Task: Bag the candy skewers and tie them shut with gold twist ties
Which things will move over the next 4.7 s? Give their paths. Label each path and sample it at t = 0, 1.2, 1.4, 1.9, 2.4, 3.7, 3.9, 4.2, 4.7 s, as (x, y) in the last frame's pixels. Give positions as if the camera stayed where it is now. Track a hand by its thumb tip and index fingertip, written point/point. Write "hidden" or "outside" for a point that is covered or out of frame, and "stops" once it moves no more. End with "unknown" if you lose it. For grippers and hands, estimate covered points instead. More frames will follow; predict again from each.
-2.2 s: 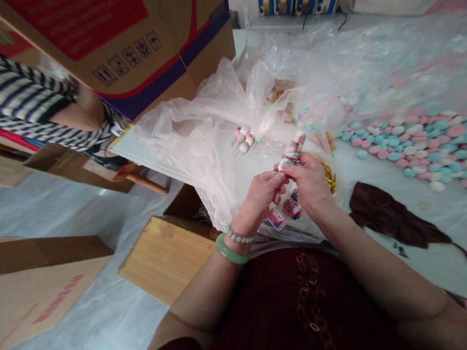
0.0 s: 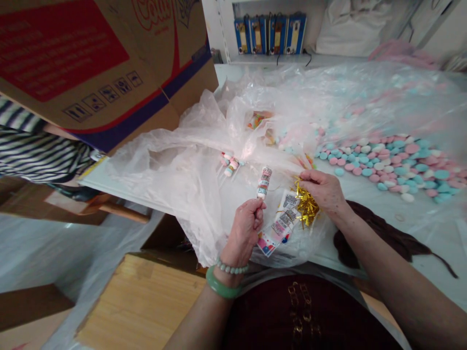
bagged candy skewer: (263, 185) (261, 185) (266, 185) (281, 193) (298, 284) (185, 255) (138, 259) hidden hidden
gold twist tie: (298, 179) (259, 198) (261, 201) (269, 204) hidden (205, 246) hidden hidden hidden
left hand: (262, 202)/(263, 208) (263, 200)/(263, 208) (266, 199)/(264, 210) (275, 203)/(269, 219) (278, 247)/(270, 257) (192, 264)/(200, 249) (147, 258)/(149, 252) (200, 198)/(204, 197) (230, 177)/(235, 175)
right hand: (303, 184)/(297, 181) (264, 199)/(257, 202) (267, 201)/(260, 205) (272, 214)/(266, 196) (287, 251)/(280, 251) (245, 234)/(250, 245) (263, 217)/(262, 225) (249, 188)/(245, 193) (269, 158)/(265, 155)

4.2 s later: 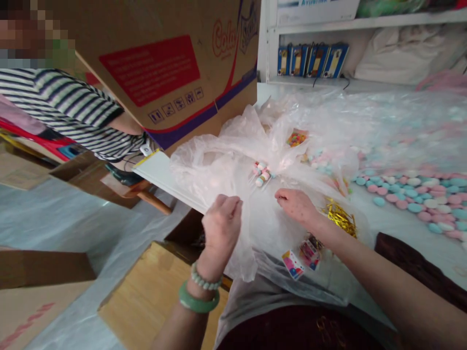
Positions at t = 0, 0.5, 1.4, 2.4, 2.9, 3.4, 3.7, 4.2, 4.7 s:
pastel candy skewer: hidden (272, 167) (289, 193) (294, 189) (316, 189) (302, 197) (303, 195) (301, 194) (322, 187)
printed clear candy bag: hidden hidden hidden (282, 209) (281, 204) (296, 213) (294, 219) (294, 216) (292, 209)
left hand: (238, 201)/(239, 201) (262, 185)/(266, 184) (302, 257)/(297, 243) (279, 213)/(280, 219) (290, 208)/(285, 212) (301, 209)/(299, 213) (293, 204)/(287, 214) (283, 198)/(284, 215) (288, 203)/(292, 209)
right hand: (280, 199)/(275, 203) (303, 172)/(298, 169) (305, 204)/(305, 211) (307, 208)/(311, 211) (299, 218)/(305, 221) (302, 221)/(307, 226) (303, 218)/(305, 225) (303, 215)/(310, 227) (316, 213)/(319, 221)

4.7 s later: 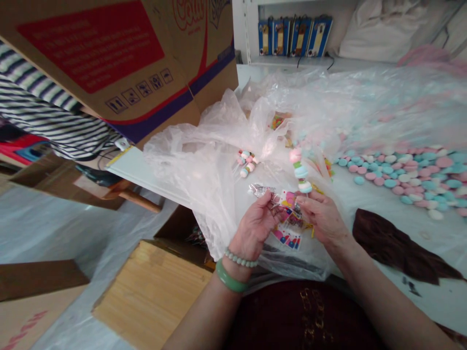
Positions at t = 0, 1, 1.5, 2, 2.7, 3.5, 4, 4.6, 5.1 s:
pastel candy skewer: (301, 172) (302, 186) (285, 200) (283, 205) stops
printed clear candy bag: (274, 196) (251, 191) (245, 189) (251, 190) (256, 193) (260, 193) (261, 191) (262, 191) (265, 193)
left hand: (270, 191)/(274, 196) (250, 189)/(254, 191) (245, 189)/(250, 187) (249, 187)/(251, 188) (260, 190)/(261, 193) (267, 190)/(266, 195) (268, 190)/(268, 194) (267, 190)/(270, 195) (272, 192)/(280, 200)
right hand: (295, 198)/(299, 205) (310, 208)/(305, 212) (307, 219)/(298, 216) (312, 219)/(305, 214) (298, 224)/(301, 228) (301, 221)/(298, 227) (301, 220)/(297, 225) (298, 224)/(299, 226) (297, 224)/(300, 227)

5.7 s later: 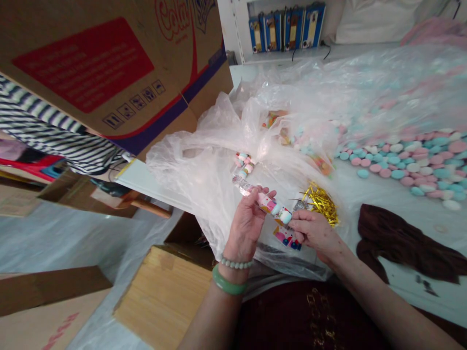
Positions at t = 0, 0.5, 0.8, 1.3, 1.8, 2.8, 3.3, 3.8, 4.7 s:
pastel candy skewer: (274, 207) (277, 208) (273, 207) (277, 205) (271, 200) (257, 194) (256, 185) (258, 188) (264, 192)
printed clear candy bag: (259, 197) (262, 199) (262, 198) (262, 197) (262, 193) (252, 190) (256, 185) (261, 189) (264, 192)
left hand: (260, 190)/(259, 190) (262, 191)/(266, 194) (264, 191)/(268, 194) (265, 190)/(269, 194) (267, 189)/(268, 191) (254, 186)/(259, 186) (267, 189)/(272, 195) (292, 209)/(286, 220) (286, 191)/(294, 194)
right hand: (289, 223)/(290, 228) (293, 219)/(289, 216) (297, 226)/(280, 211) (296, 216)/(294, 213) (281, 215)/(287, 221) (275, 214)/(275, 221) (283, 209)/(281, 218) (290, 205)/(283, 198) (285, 205)/(282, 212)

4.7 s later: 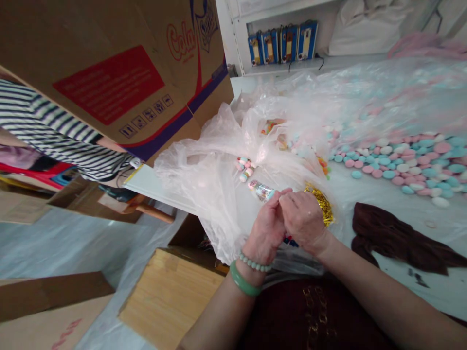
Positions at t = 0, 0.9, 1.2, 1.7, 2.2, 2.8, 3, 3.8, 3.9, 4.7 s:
pastel candy skewer: (263, 192) (271, 175) (251, 180) (238, 179) (240, 185) (240, 188) (241, 188) (236, 188) (235, 188) (265, 183)
printed clear candy bag: (263, 192) (271, 175) (251, 180) (238, 179) (240, 185) (240, 188) (241, 188) (236, 188) (235, 188) (265, 183)
gold twist tie: hidden hidden hidden hidden (250, 193) (250, 193) (250, 193) (248, 195) (249, 191) (265, 201)
printed clear candy bag: hidden (261, 208) (261, 208) (261, 208) (254, 203) (272, 203) (275, 206) (288, 203) stops
left hand: (283, 189)/(290, 193) (261, 190)/(261, 201) (248, 195)/(249, 200) (242, 194)/(242, 199) (244, 200)/(244, 205) (245, 203)/(245, 208) (245, 202)/(245, 207) (243, 199)/(242, 206) (242, 200)/(241, 206) (266, 198)/(263, 206)
right hand: (282, 203)/(280, 210) (267, 180)/(268, 180) unknown

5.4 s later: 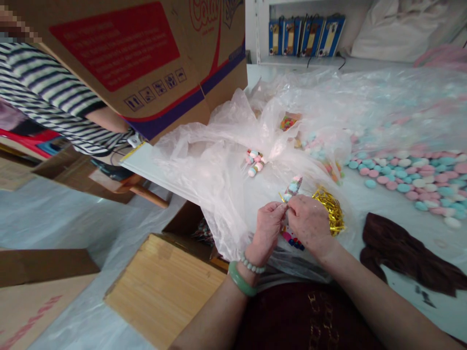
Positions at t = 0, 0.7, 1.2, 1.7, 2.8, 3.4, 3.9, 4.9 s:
pastel candy skewer: (293, 190) (298, 191) (311, 262) (272, 224) hidden hidden hidden hidden
printed clear candy bag: (293, 190) (298, 191) (310, 260) (273, 221) hidden hidden hidden hidden
printed clear candy bag: (300, 204) (300, 204) (300, 204) hidden (303, 212) (308, 219) (278, 203) (276, 204)
left hand: (290, 203)/(287, 215) (291, 208)/(287, 218) (294, 233)/(288, 238) (269, 196)/(293, 218) (231, 208)/(230, 203) (311, 203)/(309, 207) (285, 194)/(282, 201) (264, 185)/(264, 201)
right hand: (293, 205)/(290, 210) (291, 211)/(287, 203) (304, 235)/(298, 242) (281, 207)/(286, 218) (312, 213)/(306, 200) (307, 209)/(307, 211) (289, 206)/(292, 211) (283, 206)/(288, 218)

